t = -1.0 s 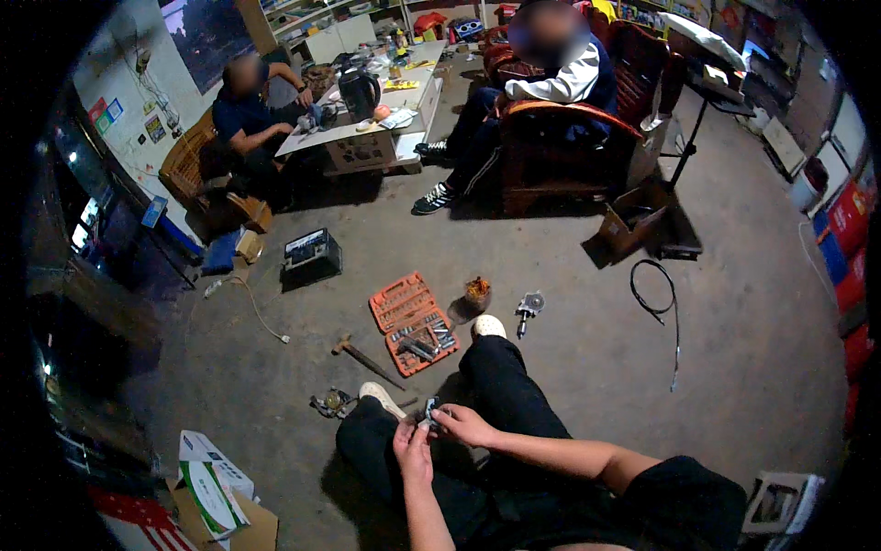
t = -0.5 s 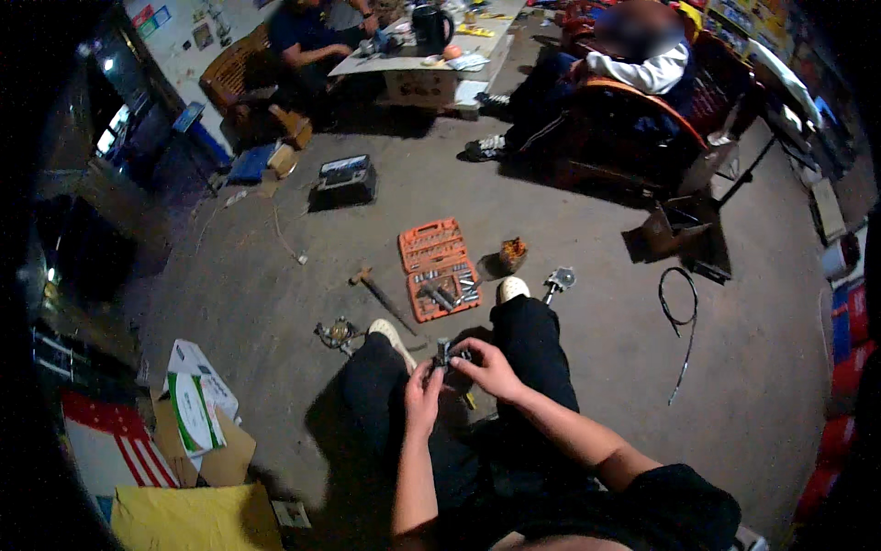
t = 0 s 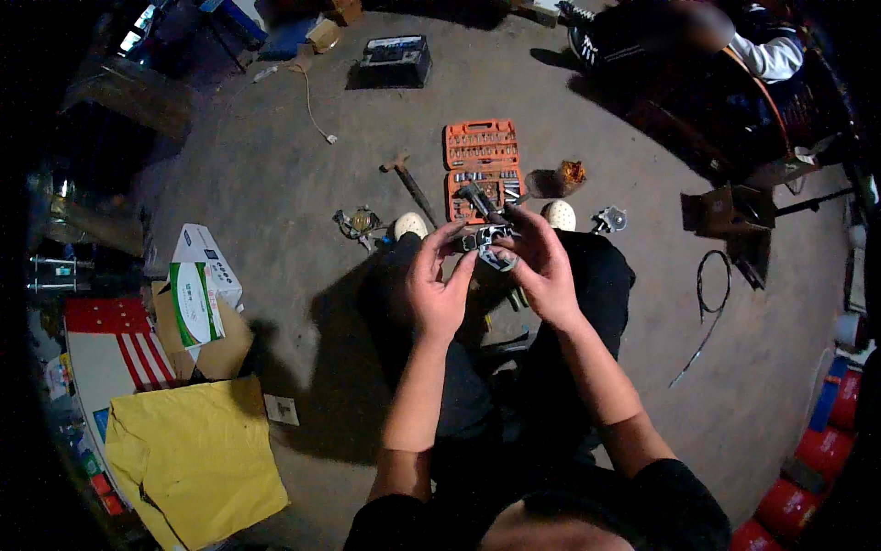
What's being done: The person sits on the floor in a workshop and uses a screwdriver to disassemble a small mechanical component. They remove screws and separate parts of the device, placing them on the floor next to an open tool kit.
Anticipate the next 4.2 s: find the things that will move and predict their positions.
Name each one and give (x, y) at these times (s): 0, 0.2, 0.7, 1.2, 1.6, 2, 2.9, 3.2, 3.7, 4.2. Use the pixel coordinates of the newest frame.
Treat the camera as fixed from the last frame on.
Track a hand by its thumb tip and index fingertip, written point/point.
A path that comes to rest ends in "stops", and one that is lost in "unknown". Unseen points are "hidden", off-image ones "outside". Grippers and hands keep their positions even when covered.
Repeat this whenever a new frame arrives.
small silver metal component: (489, 247) (485, 239) (494, 258) (420, 206) (372, 161) stops
dark-handled pliers: (516, 202) (516, 202) (516, 202) (516, 202) (518, 198) (520, 194) (515, 222) (505, 227) stops
left hand: (470, 255)/(452, 222) (467, 239)/(453, 213) (484, 260)/(474, 226) (423, 214)/(422, 193) (472, 204)/(469, 187) (470, 202)/(468, 187) (474, 259)/(476, 255) (479, 218)/(481, 211) (493, 199)/(490, 190) (494, 198)/(490, 190)
right hand: (504, 254)/(512, 209) (510, 230)/(507, 203) (486, 254)/(495, 248) (434, 197)/(444, 195) (486, 203)/(491, 194) (495, 217)/(500, 206) (496, 251)/(497, 244) (503, 205)/(502, 196) (518, 223)/(536, 214) (523, 221)/(535, 218)

